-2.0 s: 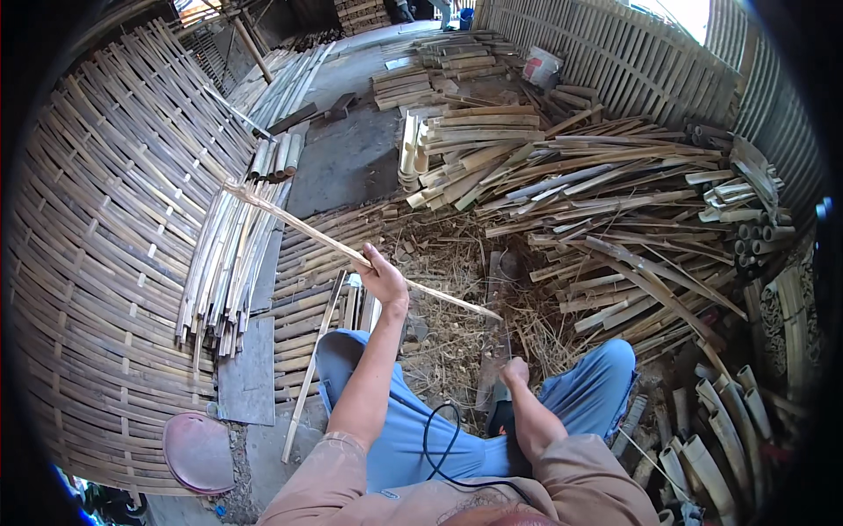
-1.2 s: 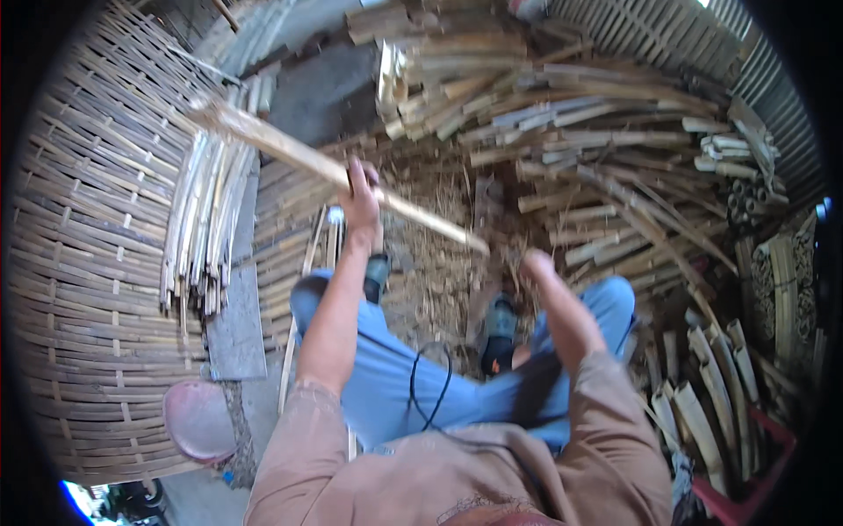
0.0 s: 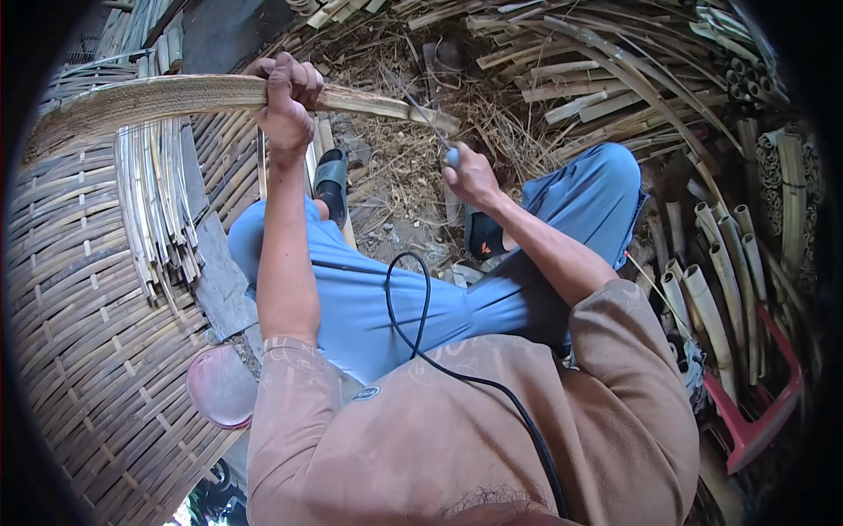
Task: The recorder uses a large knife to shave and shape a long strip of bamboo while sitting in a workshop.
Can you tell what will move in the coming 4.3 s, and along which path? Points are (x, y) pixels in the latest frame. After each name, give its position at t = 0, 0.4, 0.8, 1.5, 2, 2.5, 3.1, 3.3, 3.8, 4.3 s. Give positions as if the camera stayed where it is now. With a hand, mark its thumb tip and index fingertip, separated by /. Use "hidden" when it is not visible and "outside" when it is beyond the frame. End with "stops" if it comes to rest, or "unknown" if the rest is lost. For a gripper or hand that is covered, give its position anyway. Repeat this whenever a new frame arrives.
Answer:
large knife with pale handle: (427, 121) (448, 134) (465, 141) (433, 127) (431, 125) (456, 113) hidden (352, 23) (422, 95) (444, 131)
long wide bamboo strip: (263, 92) (258, 106) (258, 114) (259, 114) (249, 92) (242, 81) (284, 20) (303, 22) (298, 35) (264, 71)
left hand: (283, 56)/(281, 86) (276, 68)/(273, 91) (277, 76)/(275, 100) (280, 84)/(276, 100) (255, 67)/(287, 59) (244, 83)/(268, 67) (332, 40)/(326, 36) (341, 42)/(331, 36) (329, 53)/(332, 44) (286, 62)/(278, 59)
right hand: (449, 166)/(456, 155) (461, 169)/(466, 160) (475, 167)/(478, 163) (463, 168)/(468, 160) (449, 162)/(458, 152) (470, 154)/(482, 148) (442, 154)/outside (491, 158)/(493, 59) (487, 172)/(493, 144) (469, 183)/(477, 161)

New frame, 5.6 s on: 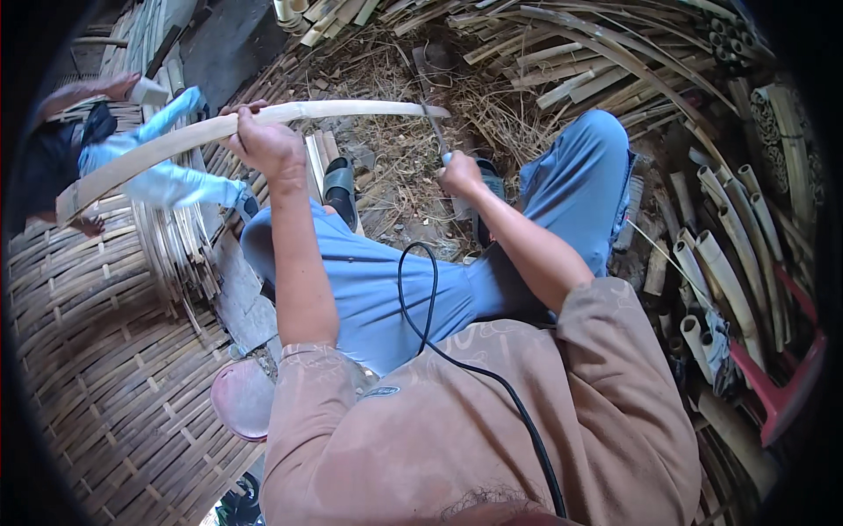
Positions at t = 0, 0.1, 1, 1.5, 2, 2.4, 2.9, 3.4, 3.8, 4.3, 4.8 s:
large knife with pale handle: (436, 131) (440, 134) (439, 118) (426, 136) (421, 133) (422, 131) (439, 129) (399, 136) (397, 134) (438, 126) (417, 131)
long wide bamboo strip: (248, 118) (251, 119) (266, 148) (271, 163) stops
left hand: (240, 109)/(228, 109) (238, 111)/(226, 110) (208, 155)/(210, 158) (213, 180)/(211, 187) (211, 178)/(211, 195) (211, 168)/(209, 182) (214, 178)/(212, 190) (214, 173)/(213, 186) (215, 173)/(217, 179) (216, 172)/(218, 177) (216, 164)/(221, 169)
right hand: (441, 170)/(451, 164) (442, 171)/(452, 163) (436, 159)/(439, 166) (429, 166)/(432, 172) (427, 166)/(431, 171) (424, 162)/(427, 165) (424, 161)/(427, 168) (417, 168)/(420, 173) (410, 167)/(415, 172) (427, 164)/(429, 168) (424, 162)/(428, 170)

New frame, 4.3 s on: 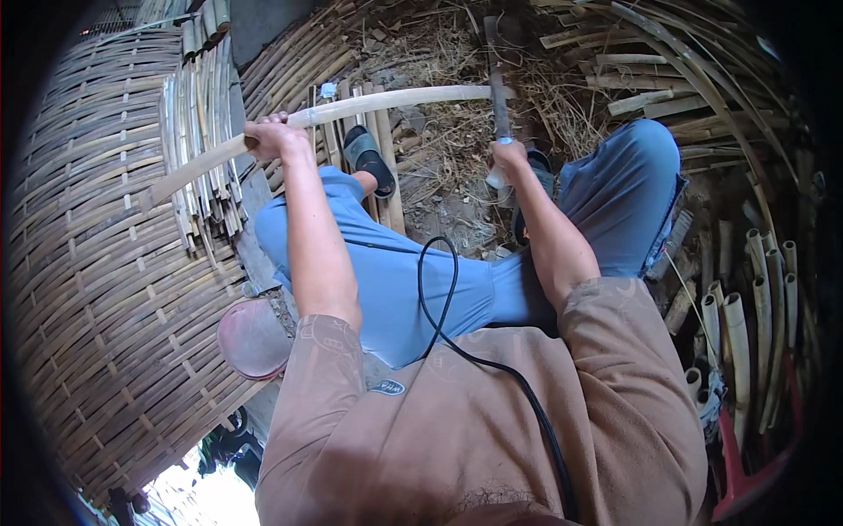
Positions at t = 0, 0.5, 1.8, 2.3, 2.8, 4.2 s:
large knife with pale handle: (499, 105) (476, 107) outside (619, 21) (490, 108) (432, 112)
long wide bamboo strip: (311, 117) (310, 113) outside (501, 27) (312, 108) (333, 101)
left hand: (248, 122)/(250, 126) (249, 114)/(254, 120) (361, 22)/(348, 0) (376, 93)/(402, 85) (237, 120)/(251, 115) (273, 96)/(283, 108)
right hand: (480, 143)/(481, 148) (477, 142)/(480, 151) (454, 65)/(464, 52) outside/(560, 10) (468, 115)/(467, 117) (452, 152)/(458, 137)

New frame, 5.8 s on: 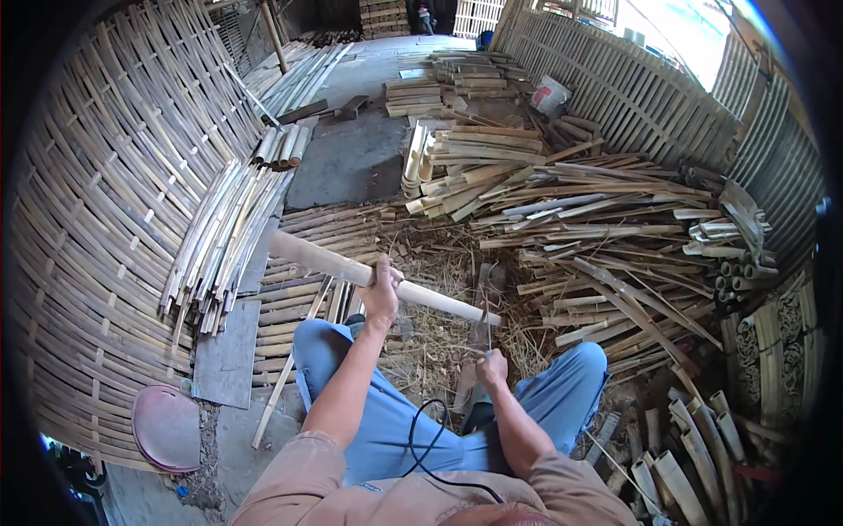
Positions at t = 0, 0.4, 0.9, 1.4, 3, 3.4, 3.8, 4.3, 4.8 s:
large knife with pale handle: (487, 331) (487, 321) (487, 330) (450, 325) (460, 316) (484, 334) (490, 346) (492, 343) (613, 260)
long wide bamboo strip: (389, 284) (387, 279) (378, 275) (397, 287) (412, 280) (363, 261) (285, 304) (314, 315) hidden
left hand: (379, 255)/(386, 264) (392, 254)/(399, 259) (375, 248)/(385, 259) (349, 252)/(358, 264) (373, 235)/(379, 250) (293, 225)/(304, 231) (203, 339)/(210, 340) (288, 390)/(281, 388) (287, 381)/(280, 379)
right hand: (471, 354)/(479, 354) (481, 353)/(487, 349) (473, 360)/(479, 357) (448, 356)/(450, 355) (460, 360)/(462, 359) (470, 366)/(474, 367) (481, 374)/(484, 376) (483, 370)/(488, 373) (587, 298)/(587, 297)

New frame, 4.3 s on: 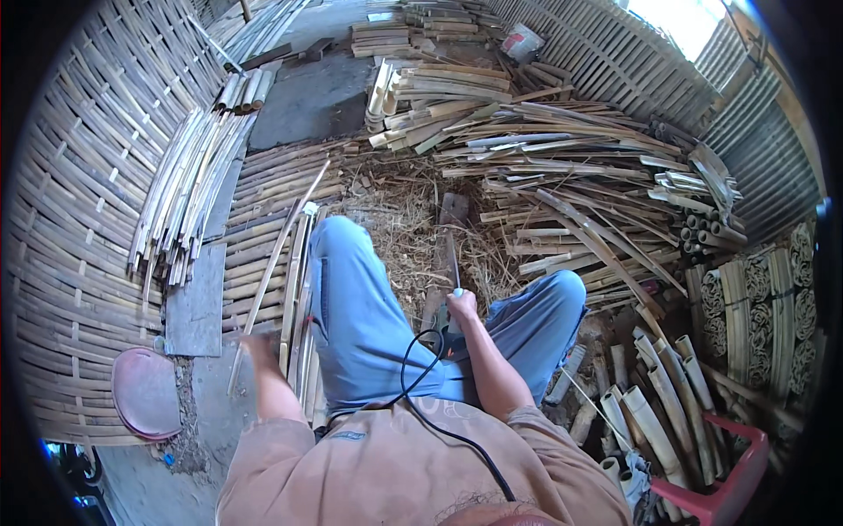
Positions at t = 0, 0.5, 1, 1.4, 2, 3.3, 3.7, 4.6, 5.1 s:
large knife with pale handle: (456, 267) (576, 189) (542, 216) (552, 179) (545, 163) (517, 200) (482, 168) (467, 228) (382, 247)
narrow pale bamboo strip: (590, 224) (590, 224) (590, 224) (590, 224) (581, 236) (289, 312) (292, 315) (299, 285) (317, 230)
left hand: (257, 329)/(250, 329) (256, 320)/(249, 319) (396, 168)/(399, 156) (533, 206)/(533, 191) (532, 226)/(534, 215) (251, 262)/(243, 255) (271, 251)/(264, 251) (269, 216)/(271, 214) (256, 198)/(261, 196)
right hand: (448, 294)/(453, 298) (550, 224)/(550, 223) (540, 205)/(538, 205) (526, 180)/(527, 182) (522, 168)/(529, 168) (503, 189)/(509, 188) (471, 189)/(485, 189) (453, 245)/(450, 234) (407, 281)/(409, 273)

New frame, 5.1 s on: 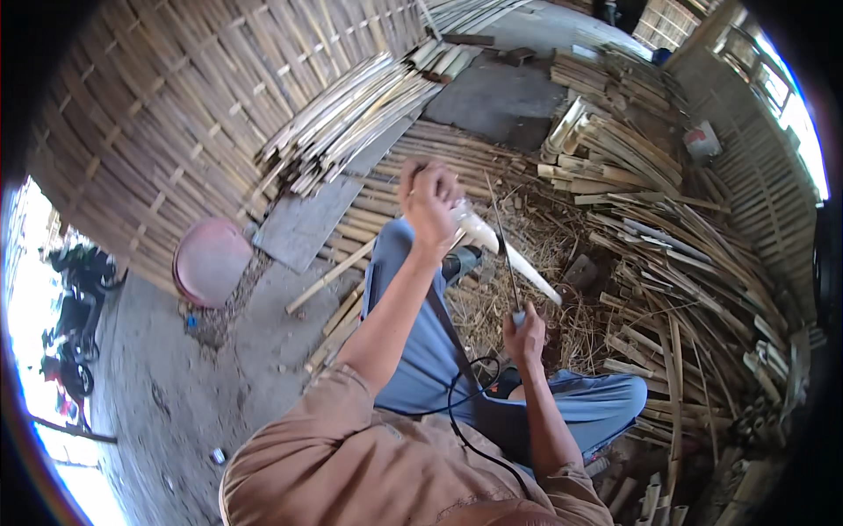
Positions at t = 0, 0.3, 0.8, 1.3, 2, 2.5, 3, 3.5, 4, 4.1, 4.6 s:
large knife with pale handle: (510, 274) (530, 314) (526, 306) (520, 300) (530, 297) (542, 294) (545, 310) (519, 272) (512, 269) (528, 290) (528, 298)
narrow pale bamboo strip: (490, 241) (518, 251) (544, 250) (547, 253) (538, 261) (514, 253) (515, 247) (512, 239) (499, 239) (497, 240) (491, 238)
left hand: (433, 170)/(439, 171) (414, 171)/(419, 176) (422, 162)/(423, 167) (422, 165)/(425, 171) (441, 177)/(447, 173) (407, 164)/(412, 168) (409, 149)/(413, 151) (409, 135)/(405, 143) (392, 145)/(386, 147) (387, 148)/(380, 149) (379, 150)/(373, 148)
right hand: (513, 317)/(519, 311) (518, 335)/(525, 334) (513, 334)/(518, 334) (509, 331)/(517, 329) (522, 329)/(530, 322) (529, 321)/(532, 326) (526, 320)/(523, 329) (510, 308)/(508, 311) (505, 308)/(508, 309) (514, 312)/(516, 315) (516, 319)/(518, 324)

